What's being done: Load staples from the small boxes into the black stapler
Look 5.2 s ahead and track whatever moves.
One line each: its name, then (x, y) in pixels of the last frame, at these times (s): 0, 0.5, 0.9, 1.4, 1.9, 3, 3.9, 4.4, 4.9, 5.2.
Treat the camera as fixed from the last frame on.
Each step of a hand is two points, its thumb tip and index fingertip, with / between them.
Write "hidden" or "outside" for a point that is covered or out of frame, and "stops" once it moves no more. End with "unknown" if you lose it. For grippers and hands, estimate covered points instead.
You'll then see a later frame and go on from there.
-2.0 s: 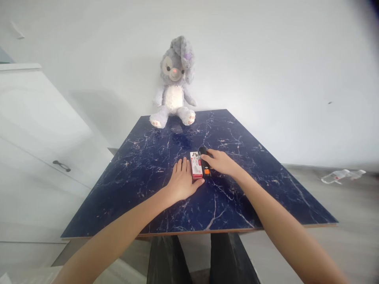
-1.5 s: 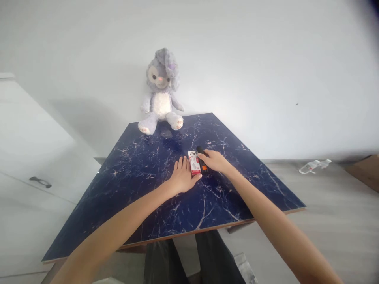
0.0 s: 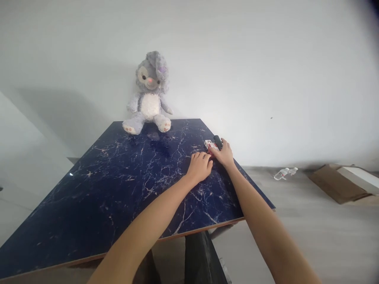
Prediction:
black stapler with orange button: (218, 144) (219, 142) (218, 141) (218, 143) (217, 142) (162, 154) (122, 161) (126, 163) stops
larger white and red printed box: (210, 146) (212, 146) (211, 146) (210, 147) (211, 147) (156, 159) (105, 160) (107, 159) (108, 160) (107, 163)
left hand: (212, 161)/(211, 157) (174, 161)/(175, 156) (174, 164)/(177, 156) (175, 166)/(178, 158) (177, 165)/(178, 160) (116, 155)/(124, 153) (112, 163)/(108, 155) (112, 162)/(107, 153) (110, 161)/(110, 158) (99, 156)/(97, 151)
right hand: (212, 147)/(222, 139) (212, 150)/(217, 141) (210, 152)/(216, 140) (210, 153)/(217, 140) (208, 152)/(218, 140) (162, 157)/(164, 154) (140, 157)/(135, 153) (160, 150)/(157, 146) (149, 161)/(142, 158) (152, 159)/(150, 158)

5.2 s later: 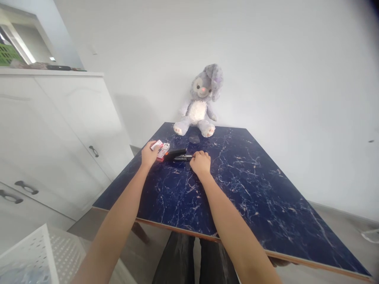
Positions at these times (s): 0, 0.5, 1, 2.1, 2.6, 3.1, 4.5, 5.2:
small white and red staple box: (156, 146) (163, 144) (174, 148) (173, 146) (176, 149) (179, 148) (180, 170) (180, 170)
left hand: (158, 146)/(157, 142) (162, 147)/(163, 139) (169, 150)/(172, 143) (168, 147)/(167, 143) (172, 148)/(171, 145) (173, 149)/(173, 146) (171, 152)/(169, 153) (172, 162)/(172, 149)
right hand: (196, 158)/(194, 157) (190, 154)/(189, 156) (198, 151)/(192, 149) (193, 148)/(193, 141) (189, 149)/(186, 146) (191, 148)/(188, 146) (195, 156)/(196, 150) (184, 162)/(185, 150)

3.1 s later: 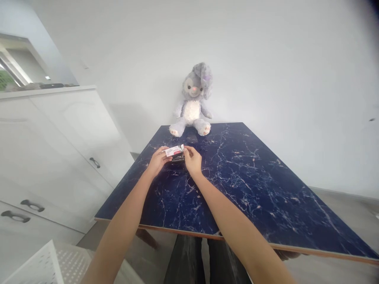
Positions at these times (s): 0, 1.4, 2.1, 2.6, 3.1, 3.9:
small white and red staple box: (174, 151) (178, 172) (178, 172) (184, 173) (181, 171) (165, 151)
left hand: (169, 152)/(169, 148) (168, 155)/(165, 156) (170, 165)/(169, 152) (186, 175)/(184, 171) (184, 174)/(181, 172) (167, 155)/(164, 153)
right hand: (186, 149)/(184, 147) (192, 157)/(193, 150) (182, 163)/(182, 151) (199, 152)/(201, 148) (196, 152)/(193, 150) (191, 158)/(187, 154)

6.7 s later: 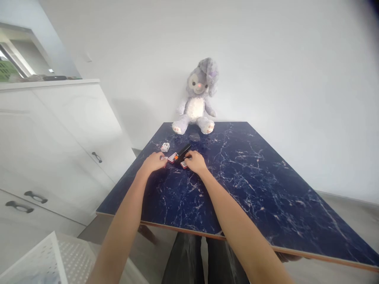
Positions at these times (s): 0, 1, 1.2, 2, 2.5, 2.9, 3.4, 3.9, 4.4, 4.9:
black stapler with orange button: (182, 154) (182, 154) (182, 154) (182, 154) (183, 156) (183, 157) (184, 158) (199, 172) stops
larger white and red printed box: (164, 149) (172, 149) (175, 150) (171, 152) (173, 153) (173, 155) (175, 155) (190, 165) (193, 166) (200, 160)
small white and red staple box: (184, 164) (185, 164) (184, 165) (184, 165) (185, 165) (186, 166) (187, 168) (205, 184) (208, 187) (208, 187)
small white and red staple box: (172, 157) (171, 162) (171, 162) (170, 163) hidden hidden hidden (179, 173) (182, 174) (188, 178)
left hand: (166, 160)/(163, 158) (173, 154)/(175, 150) (174, 153)/(176, 146) (171, 153)/(173, 149) (170, 156)/(174, 148) (169, 159)/(177, 151) (171, 159)/(178, 152) (184, 165)/(193, 164) (189, 164)/(193, 158) (192, 181)/(199, 164)
right hand: (187, 159)/(186, 157) (188, 159)/(188, 153) (188, 159)/(188, 155) (188, 159)/(187, 159) (190, 157)/(192, 149) (189, 158)/(191, 148) (189, 158)/(189, 154) (208, 173)/(208, 171) (208, 178)/(212, 176) (211, 179)/(212, 175)

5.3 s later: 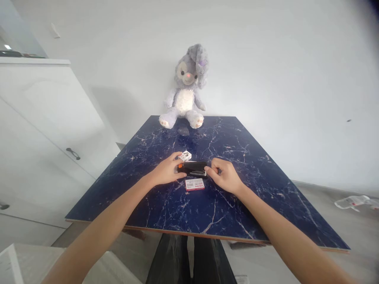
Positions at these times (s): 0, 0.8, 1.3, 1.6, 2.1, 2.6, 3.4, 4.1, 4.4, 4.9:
black stapler with orange button: (192, 168) (201, 172) stops
small white and red staple box: (194, 185) (197, 176) (200, 173) (196, 168) (194, 168) (189, 165) (188, 167) (186, 160) (190, 162) (191, 166)
left hand: (185, 174)/(187, 164) (184, 170)/(189, 164) (191, 171)/(199, 166) (188, 166)/(192, 161) (185, 164)/(188, 162) (178, 156)/(184, 159) (187, 168)/(186, 162) (184, 161)/(183, 158) (188, 167)/(185, 160) (191, 172)/(187, 165)
right hand: (206, 169)/(216, 175) (205, 171)/(197, 172) (207, 168)/(198, 169) (199, 177)/(199, 162) (200, 176)/(198, 160) (201, 175)/(201, 161) (202, 173)/(200, 171) (216, 155)/(219, 158) (208, 161)/(212, 162) (202, 167)/(205, 169)

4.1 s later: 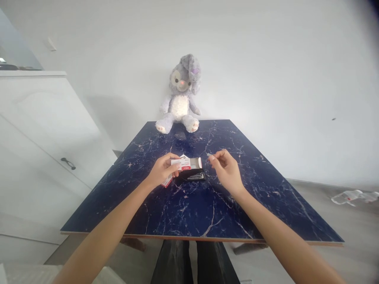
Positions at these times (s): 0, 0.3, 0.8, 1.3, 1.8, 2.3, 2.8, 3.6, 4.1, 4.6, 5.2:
small white and red staple box: (184, 164) (187, 166) (188, 170) (191, 171) (190, 179) (187, 190) stops
left hand: (181, 165)/(180, 162) (185, 170)/(182, 164) (188, 175)/(185, 168) (190, 177)/(188, 170) (189, 181)/(192, 175) (186, 174)/(183, 178) (177, 171)/(178, 172) (177, 172)/(176, 174) (177, 172)/(175, 174) (177, 172)/(177, 171) (177, 173)/(173, 176)
right hand: (212, 157)/(215, 160) (205, 164)/(209, 165) (199, 170)/(202, 171) (201, 169)/(205, 169) (203, 167)/(209, 167) (212, 157)/(212, 159) (204, 174)/(211, 173) (202, 177)/(204, 175) (203, 176)/(204, 174) (202, 178)/(203, 175) (203, 178)/(205, 177)

